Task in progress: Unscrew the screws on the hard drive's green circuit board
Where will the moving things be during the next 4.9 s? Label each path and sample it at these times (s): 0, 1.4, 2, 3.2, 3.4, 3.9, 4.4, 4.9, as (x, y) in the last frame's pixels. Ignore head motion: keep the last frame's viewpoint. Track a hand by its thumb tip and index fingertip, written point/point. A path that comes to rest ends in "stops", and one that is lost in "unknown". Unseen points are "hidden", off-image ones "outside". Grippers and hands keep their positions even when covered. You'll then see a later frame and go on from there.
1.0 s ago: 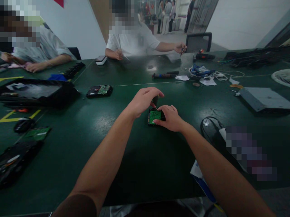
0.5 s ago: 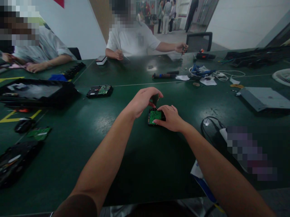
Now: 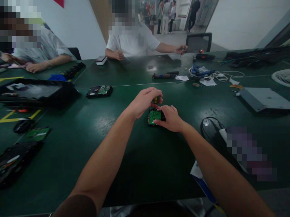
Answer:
black and yellow screwdriver: (156, 101) (158, 100) (157, 100) (158, 100) (157, 99) (156, 98) (154, 96) (168, 102)
left hand: (163, 91)/(162, 96) (164, 91)/(163, 95) (162, 91)/(162, 95) (163, 89)/(163, 96) (162, 88)/(162, 95) (160, 87)/(160, 93) (158, 84)/(159, 90) (164, 86)/(170, 92)
right hand: (155, 120)/(158, 111) (154, 120)/(158, 111) (154, 121)/(157, 111) (154, 120)/(157, 111) (154, 120)/(157, 111) (155, 120)/(157, 111) (155, 116)/(158, 107) (167, 105)/(169, 94)

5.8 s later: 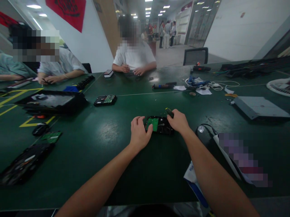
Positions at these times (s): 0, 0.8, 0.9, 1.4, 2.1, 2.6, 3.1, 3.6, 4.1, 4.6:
black hard drive with green circuit board: (159, 125) (156, 128) (155, 128) (152, 124) stops
black and yellow screwdriver: (172, 115) (171, 115) (170, 115) (170, 114) (169, 112) (168, 114) stops
left hand: (151, 124)/(146, 116) (165, 139)/(156, 121) (162, 138)/(155, 121) (160, 135)/(151, 122) (157, 133)/(149, 120) (157, 129)/(144, 118) (161, 126)/(146, 117) (163, 129)/(150, 117) (162, 131)/(156, 116) (163, 135)/(159, 119)
right hand: (169, 114)/(170, 115) (168, 114)/(169, 114) (168, 114)/(168, 114) (167, 113)/(168, 113) (166, 112)/(166, 112) (167, 114)/(167, 113) (167, 114)/(166, 113) (168, 112)/(167, 112) (165, 113)/(164, 112) (165, 113)/(163, 111)

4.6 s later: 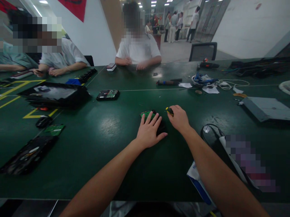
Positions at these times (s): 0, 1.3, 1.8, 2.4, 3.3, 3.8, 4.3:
black hard drive with green circuit board: (155, 121) (160, 128) stops
left hand: (167, 133)/(163, 117) (167, 149)/(170, 129) (162, 126)/(159, 111) (158, 125)/(159, 115) stops
right hand: (169, 112)/(168, 109) (168, 113)/(166, 111) (165, 114)/(166, 115) (162, 115)/(163, 116) (160, 118)/(161, 117) stops

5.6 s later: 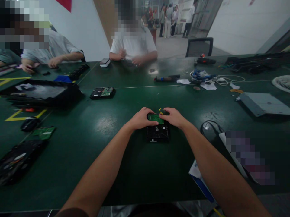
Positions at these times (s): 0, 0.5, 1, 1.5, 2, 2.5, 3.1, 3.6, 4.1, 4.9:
black and yellow screwdriver: (165, 112) (165, 112) (165, 111) (165, 111) (165, 112) (166, 111) (166, 111) (168, 108) (177, 89) (176, 103)
right hand: (160, 116)/(161, 116) (160, 115)/(161, 115) (159, 114)/(161, 114) (159, 114)/(161, 114) (160, 114)/(161, 114) (160, 114)/(162, 114) (160, 114)/(162, 113) (161, 109)/(163, 110) (174, 87)/(176, 84) (172, 105)/(180, 93)

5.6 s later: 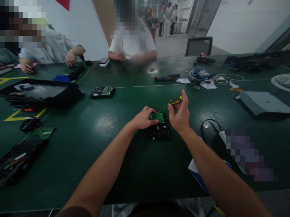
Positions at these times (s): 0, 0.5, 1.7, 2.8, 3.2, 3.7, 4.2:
black and yellow screwdriver: (175, 101) (176, 101) (173, 102) (169, 102) stops
right hand: (170, 105)/(182, 90) (171, 104)/(183, 89) (167, 107)/(177, 91) (165, 107)/(172, 92) stops

